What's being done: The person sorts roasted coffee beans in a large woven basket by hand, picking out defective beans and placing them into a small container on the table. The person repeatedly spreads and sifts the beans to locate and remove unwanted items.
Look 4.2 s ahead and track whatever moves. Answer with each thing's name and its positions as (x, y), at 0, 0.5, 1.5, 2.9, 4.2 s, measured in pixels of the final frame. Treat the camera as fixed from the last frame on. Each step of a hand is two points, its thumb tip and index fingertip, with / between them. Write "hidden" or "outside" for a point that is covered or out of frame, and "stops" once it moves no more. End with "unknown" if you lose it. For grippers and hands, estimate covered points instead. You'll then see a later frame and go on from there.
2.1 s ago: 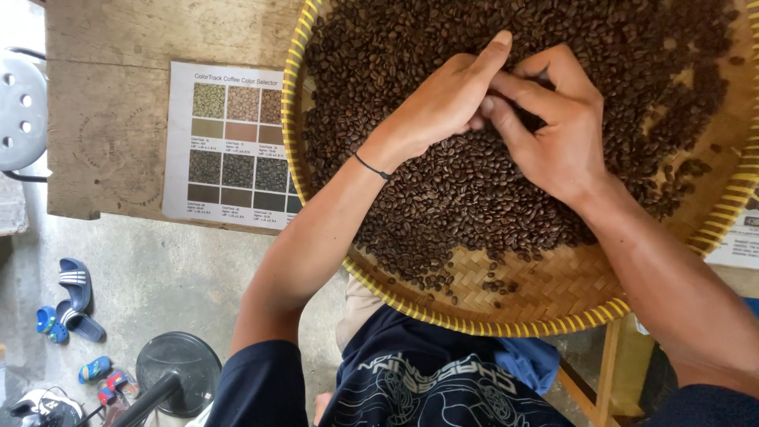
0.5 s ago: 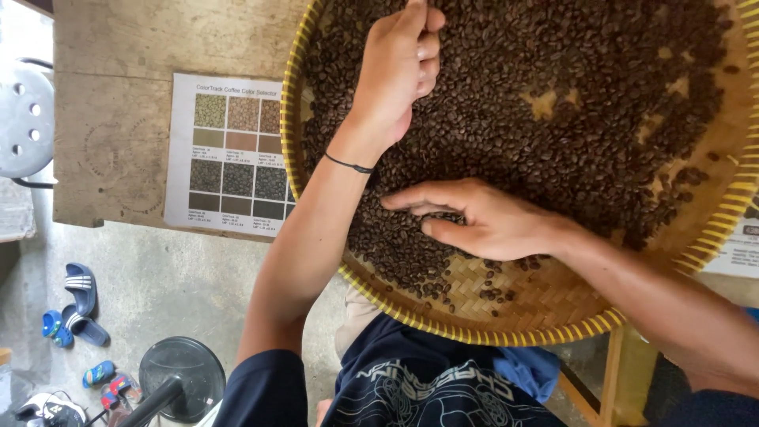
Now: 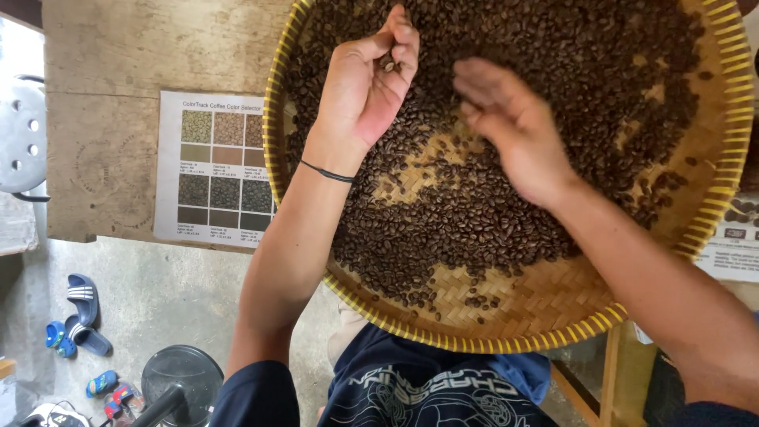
handful of defective coffee beans: (387, 59) (384, 56) (433, 89) hidden hidden
left hand: (397, 38)/(402, 13) (387, 32)/(395, 7) (439, 63)/(466, 46) (444, 53)/(440, 76) (428, 34)/(419, 75)
right hand: (474, 123)/(459, 67) (548, 69)/(535, 43) (493, 176)/(479, 164) (510, 86)/(508, 73) (668, 28)/(651, 2)

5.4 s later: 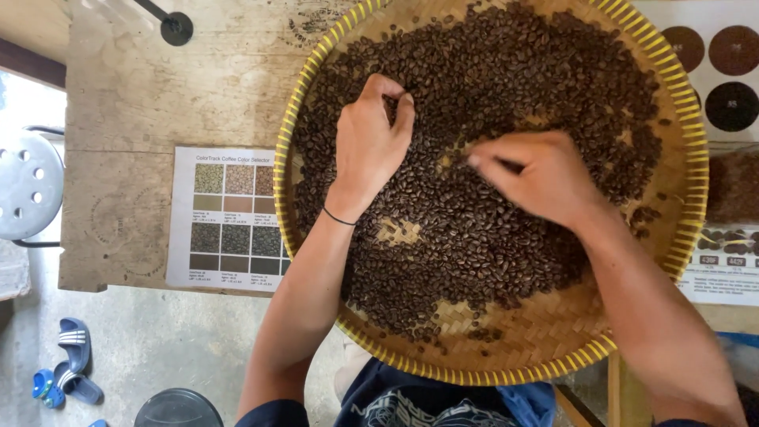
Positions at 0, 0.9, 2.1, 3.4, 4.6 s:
left hand: (405, 98)/(404, 97) (426, 88)/(439, 94) (443, 101)/(474, 138) (352, 76)/(373, 78) (420, 94)/(428, 98)
right hand: (474, 164)/(465, 157) (474, 89)/(471, 83) (475, 128)/(476, 125) (480, 172)/(464, 162) (522, 143)/(511, 143)

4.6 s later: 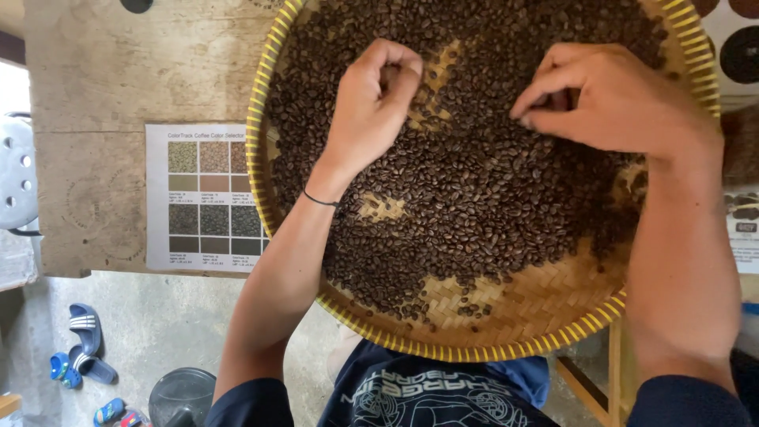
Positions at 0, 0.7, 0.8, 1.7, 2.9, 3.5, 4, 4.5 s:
handful of defective coffee beans: hidden hidden hidden hidden hidden (442, 129) (436, 120) (431, 112)
left hand: (412, 68)/(421, 72) (455, 102)/(463, 105) (460, 107)/(468, 107) (481, 97)/(501, 110) (432, 57)/(432, 92) (463, 83)/(473, 107) (418, 63)/(407, 96) (408, 71)/(433, 86)
right hand: (527, 119)/(514, 119) (529, 120)/(520, 124) (536, 122)/(523, 127) (532, 121)/(529, 114) (539, 129)/(530, 117) (517, 122)/(518, 123) (493, 122)/(490, 102) (500, 111)/(496, 101)

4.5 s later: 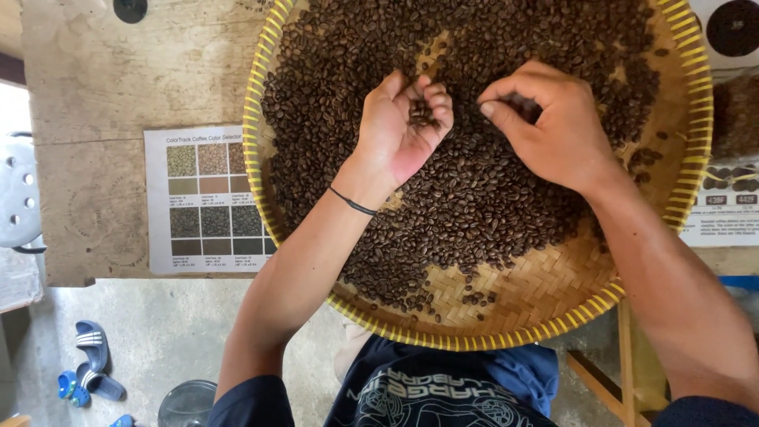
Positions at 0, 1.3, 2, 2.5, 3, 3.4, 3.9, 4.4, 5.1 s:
handful of defective coffee beans: (420, 113) (404, 99) (415, 103) hidden hidden hidden hidden hidden hidden
pile of roasted coffee beans: (453, 130) (453, 130) (453, 130) (453, 130) (453, 130) (453, 130) (453, 130) (453, 130) (404, 129)
left hand: (396, 74)/(420, 87) (396, 62)/(399, 78) (404, 60)/(425, 80) (475, 62)/(536, 59) (428, 130)/(418, 97) (442, 127)/(472, 69) (555, 131)/(607, 131) (599, 125)/(653, 112) (528, 232)/(560, 188)
right hand: (486, 107)/(481, 98) (504, 89)/(489, 86) (494, 97)/(492, 88) (528, 30)/(460, 53) (559, 41)/(501, 46) (569, 71)/(521, 71) (611, 77)/(566, 75) outside (703, 123)/(673, 105)

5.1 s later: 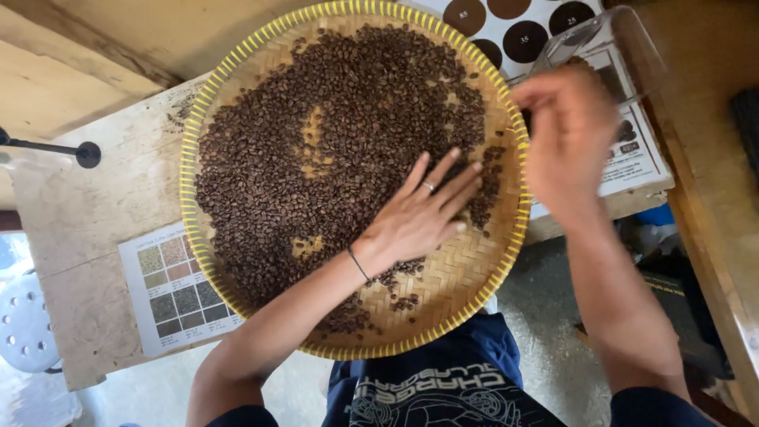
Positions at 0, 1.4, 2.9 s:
pile of roasted coffee beans: (334, 172) (352, 163) (342, 168)
left hand: (467, 229)/(481, 182) (362, 182)/(351, 140) (415, 145)/(428, 136)
right hand: (550, 101)/(517, 95) (349, 225)/(354, 163) (484, 76)/(483, 71)

